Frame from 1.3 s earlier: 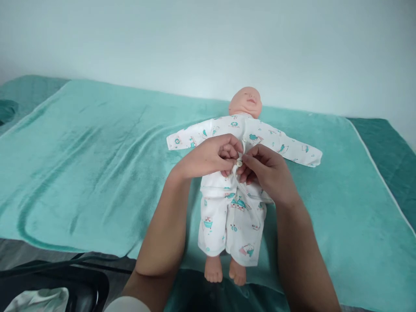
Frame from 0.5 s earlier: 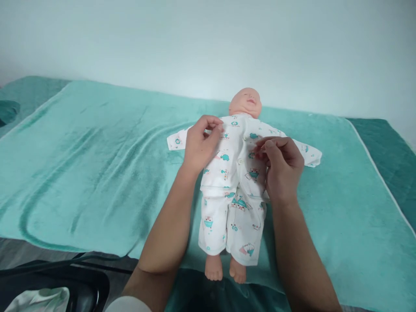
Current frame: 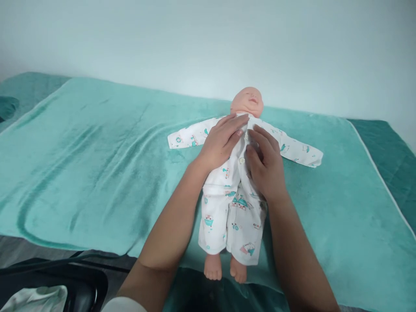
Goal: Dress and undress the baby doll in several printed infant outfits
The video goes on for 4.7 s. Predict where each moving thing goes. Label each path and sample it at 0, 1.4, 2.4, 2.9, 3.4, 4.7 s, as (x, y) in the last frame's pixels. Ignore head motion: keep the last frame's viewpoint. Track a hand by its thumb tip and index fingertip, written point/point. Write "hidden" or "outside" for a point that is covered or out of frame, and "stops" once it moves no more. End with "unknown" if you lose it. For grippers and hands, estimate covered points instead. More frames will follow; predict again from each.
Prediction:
left hand: (244, 132)/(253, 120) (244, 132)/(253, 125) (243, 131)/(247, 128) (241, 134)/(246, 133) (238, 132)/(252, 128) (181, 147)/(172, 129)
right hand: (250, 148)/(247, 131) (253, 136)/(251, 124) (250, 142)/(246, 128) (253, 142)/(248, 131) (255, 142)/(246, 138) (299, 170)/(312, 157)

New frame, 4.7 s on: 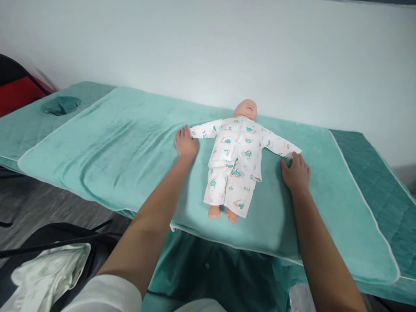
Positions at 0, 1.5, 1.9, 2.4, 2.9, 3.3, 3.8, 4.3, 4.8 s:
left hand: (193, 139)/(188, 126) (187, 131)/(184, 123) (187, 132)/(186, 121) (187, 135)/(191, 129) (184, 145)/(186, 136) (198, 173)/(202, 164) (206, 204)/(209, 195) (202, 205)/(202, 206) (204, 213)/(206, 209)
right hand: (283, 161)/(294, 153) (284, 160)/(293, 152) (283, 160)/(293, 152) (289, 161)/(299, 152) (285, 163)/(290, 152) (256, 194)/(251, 183) (226, 216)/(222, 206) (223, 210)/(220, 211) (244, 224)/(240, 210)

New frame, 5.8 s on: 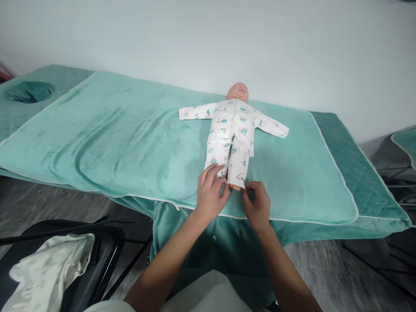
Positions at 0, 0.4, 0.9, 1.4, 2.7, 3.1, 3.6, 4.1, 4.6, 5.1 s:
left hand: (225, 183)/(228, 184) (224, 186)/(226, 185) (219, 186)/(216, 176) (219, 185)/(218, 181) (206, 130)/(207, 132) (218, 124)/(220, 127) (221, 124)/(222, 124) (219, 125)/(219, 124) (192, 113)/(198, 113) (180, 108)/(188, 107)

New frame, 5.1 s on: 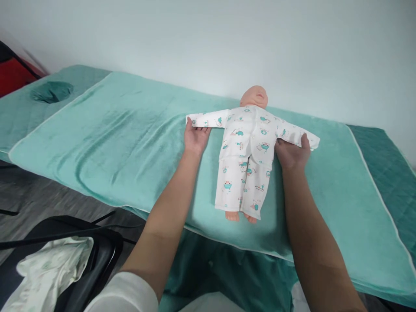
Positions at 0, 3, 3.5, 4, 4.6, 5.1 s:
cream printed baby garment: (53, 270) hidden (262, 242) outside (331, 202) (331, 202)
right hand: (305, 133)/(300, 126) (213, 296)/(240, 194) (233, 274)/(244, 200) outside (299, 179)/(308, 153) (260, 114)/(259, 109)

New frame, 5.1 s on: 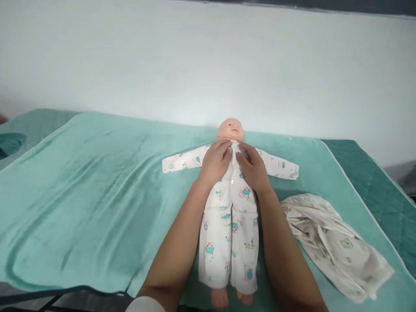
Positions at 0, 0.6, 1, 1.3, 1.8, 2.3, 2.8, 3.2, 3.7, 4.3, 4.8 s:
left hand: (230, 150)/(234, 144) (227, 149)/(232, 147) (226, 148)/(233, 147) (226, 149)/(234, 147) (226, 149)/(234, 146) (227, 150)/(235, 147) (228, 152)/(236, 151) (224, 152)/(231, 150) (227, 160)/(230, 160) (229, 164)/(233, 162) (230, 164)/(232, 163)
right hand: (237, 154)/(236, 146) (236, 155)/(231, 150) (235, 155)/(229, 150) (235, 155)/(229, 151) (234, 157)/(233, 142) (232, 158)/(230, 144) (232, 157)/(229, 145) (234, 156)/(231, 147) (245, 155)/(237, 151) (243, 161)/(231, 164) (242, 161)/(231, 165)

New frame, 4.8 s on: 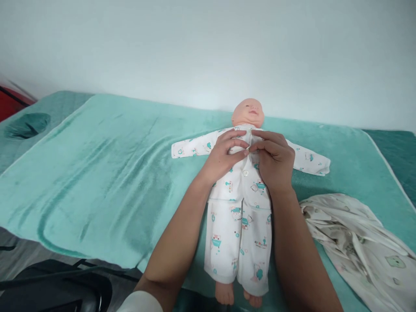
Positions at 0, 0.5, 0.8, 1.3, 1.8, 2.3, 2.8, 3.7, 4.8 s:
white baby shirt with teal print: (244, 166) (244, 166) (245, 166) (244, 167) (245, 166) (248, 162) (247, 162) (248, 160) (241, 149)
left hand: (246, 151)/(249, 150) (248, 153)/(249, 149) (247, 154)/(250, 149) (249, 154)/(248, 153) (247, 154)/(253, 156) (249, 178)/(249, 175) (243, 175)/(246, 177) (249, 176)/(254, 175) (185, 133)/(185, 140)
right hand: (262, 148)/(249, 151) (265, 149)/(250, 150) (263, 150)/(249, 152) (266, 147)/(253, 147) (261, 148)/(253, 149) (263, 162)/(255, 160) (250, 174)/(250, 176) (255, 174)/(250, 175) unknown

